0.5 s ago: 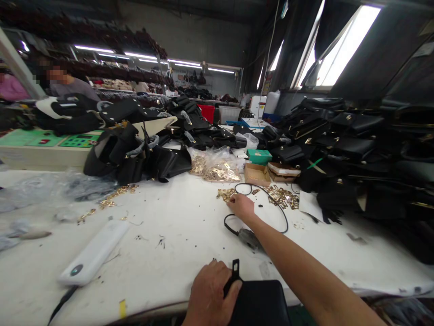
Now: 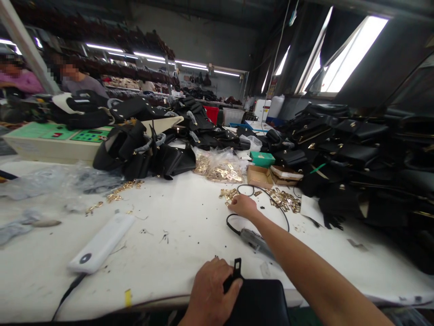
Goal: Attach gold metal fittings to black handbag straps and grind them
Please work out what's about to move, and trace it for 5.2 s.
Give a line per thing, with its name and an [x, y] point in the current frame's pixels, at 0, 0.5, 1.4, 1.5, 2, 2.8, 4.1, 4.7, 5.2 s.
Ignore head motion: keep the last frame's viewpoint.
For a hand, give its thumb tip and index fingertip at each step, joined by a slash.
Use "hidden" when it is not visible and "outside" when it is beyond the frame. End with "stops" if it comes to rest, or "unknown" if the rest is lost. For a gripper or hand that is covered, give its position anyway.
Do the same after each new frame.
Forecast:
black handbag with beige lining: [252, 305] [253, 311] outside outside outside outside outside stops
gold metal fitting: hidden hidden [239, 242] [242, 249] [242, 262] stops
left hand: [236, 280]/[233, 284] [234, 279]/[231, 284] [238, 275]/[238, 277] [238, 274]/[239, 276] [237, 271]/[238, 272] [238, 265]/[241, 259] [239, 258]/[241, 262] [237, 259]/[239, 267] [239, 259]/[240, 266]
right hand: [231, 207]/[233, 207] [227, 209]/[227, 209] [243, 244]/[240, 243] [245, 250]/[242, 247] [246, 264]/[240, 249] [245, 264]/[236, 248] [244, 256]/[239, 240] [241, 255]/[238, 249] [245, 258]/[239, 251]

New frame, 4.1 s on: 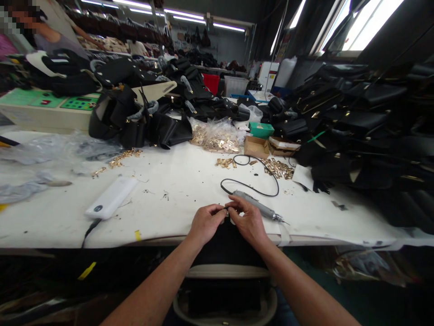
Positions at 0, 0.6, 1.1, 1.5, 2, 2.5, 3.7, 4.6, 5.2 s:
left hand: [226, 210]/[229, 214] [225, 211]/[227, 217] [227, 211]/[228, 217] [227, 211]/[227, 218] [228, 212]/[228, 218] [227, 222]/[231, 218] [227, 222]/[231, 216] [227, 227]/[229, 225] [227, 225]/[229, 225]
right hand: [231, 209]/[228, 197] [228, 208]/[227, 204] [232, 210]/[228, 206] [233, 219]/[228, 208] [232, 220]/[227, 209] [233, 222]/[227, 209] [234, 216]/[227, 212] [231, 211]/[227, 212] [231, 208]/[227, 209]

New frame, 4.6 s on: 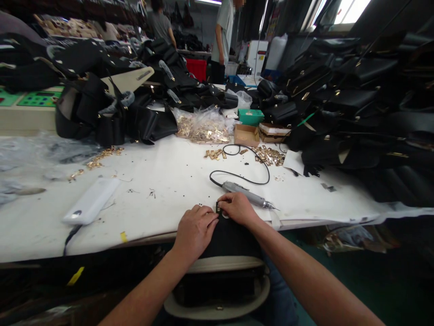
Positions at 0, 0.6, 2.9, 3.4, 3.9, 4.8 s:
black handbag with beige lining: [219, 264] [219, 264] hidden hidden [230, 225] [218, 264]
gold metal backing plate: hidden hidden hidden hidden [273, 152] [218, 205]
right hand: [220, 204]/[216, 205] [220, 201]/[217, 201] [271, 161]/[267, 159] [270, 162]/[267, 159] [270, 163]/[270, 160] [220, 198]/[218, 199]

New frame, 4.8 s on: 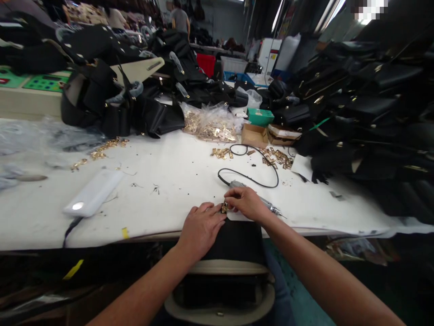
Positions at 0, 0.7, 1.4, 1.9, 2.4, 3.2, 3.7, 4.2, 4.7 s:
black handbag with beige lining: [222, 269] [225, 265] [227, 261] [227, 256] [227, 256] [231, 243] [235, 238] [239, 234] [240, 235]
grey corded electric rotary tool: [256, 198] [256, 198] [256, 198] [256, 198] [256, 198] [251, 192] [258, 183] [328, 161] [315, 160]
right hand: [227, 200]/[225, 200] [223, 204]/[222, 206] [227, 202]/[224, 201] [227, 205]/[224, 205] [228, 204]/[225, 205] [237, 198]/[236, 190] [255, 187]/[254, 180] [320, 151]/[318, 160] [307, 149]/[306, 158]

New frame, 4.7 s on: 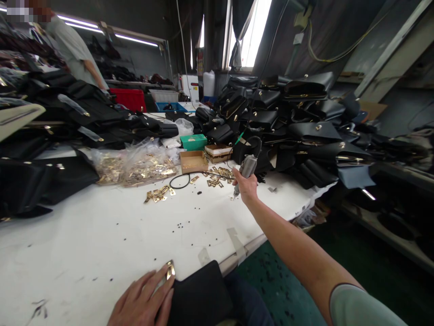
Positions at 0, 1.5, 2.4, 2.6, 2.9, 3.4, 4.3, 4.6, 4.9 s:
black handbag with beige lining: [198, 299] outside outside outside outside outside outside outside [183, 324]
grey corded electric rotary tool: [245, 173] [197, 226] [197, 227] [196, 228] [197, 228] [193, 214] [161, 238] [158, 240] [160, 242]
gold metal fitting: [170, 270] [167, 279] [167, 279] [168, 278] [168, 278] [168, 278] [167, 281] hidden hidden
gold metal backing plate: [170, 269] [167, 278] [167, 277] [167, 277] [167, 277] [168, 276] [167, 280] hidden hidden
left hand: [170, 296]/[176, 273] [173, 298]/[175, 283] [175, 298]/[176, 284] [176, 299]/[177, 282] [177, 299]/[177, 282] [176, 299]/[176, 283] [174, 302]/[175, 286] [178, 309]/[176, 292] [181, 317]/[176, 301]
right hand: [233, 168]/[237, 174] [179, 221]/[185, 230] [176, 225]/[183, 234] [175, 225]/[182, 236] [176, 224]/[183, 234] [169, 216]/[176, 226] [130, 260]/[140, 270] [120, 268]/[138, 274] [116, 280]/[142, 278]

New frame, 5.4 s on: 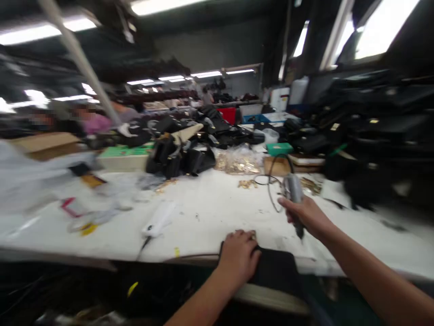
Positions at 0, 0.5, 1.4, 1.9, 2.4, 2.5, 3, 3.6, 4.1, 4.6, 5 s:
black handbag with beige lining: [264, 285] [263, 271] [267, 265] [259, 293] stops
grey corded electric rotary tool: [294, 201] [337, 177] [331, 179] [287, 202] [273, 207] [272, 207] [272, 207] [272, 207] [274, 204] [270, 204] [274, 205]
left hand: [258, 256]/[258, 248] [255, 247]/[257, 236] [256, 248]/[257, 235] [258, 249]/[258, 239] [259, 249]/[258, 241] [259, 249]/[258, 241] [256, 247]/[258, 240] [258, 250]/[258, 240] [258, 255]/[260, 243] [260, 257]/[260, 244] [259, 250]/[259, 244]
right hand: [277, 201]/[286, 213] [321, 172]/[324, 183] [316, 174]/[321, 183] [277, 190]/[279, 201] [264, 198]/[266, 208] [263, 197]/[266, 207] [262, 198]/[265, 208] [261, 200]/[264, 209] [263, 196]/[266, 205] [257, 198]/[260, 208] [262, 198]/[264, 209]

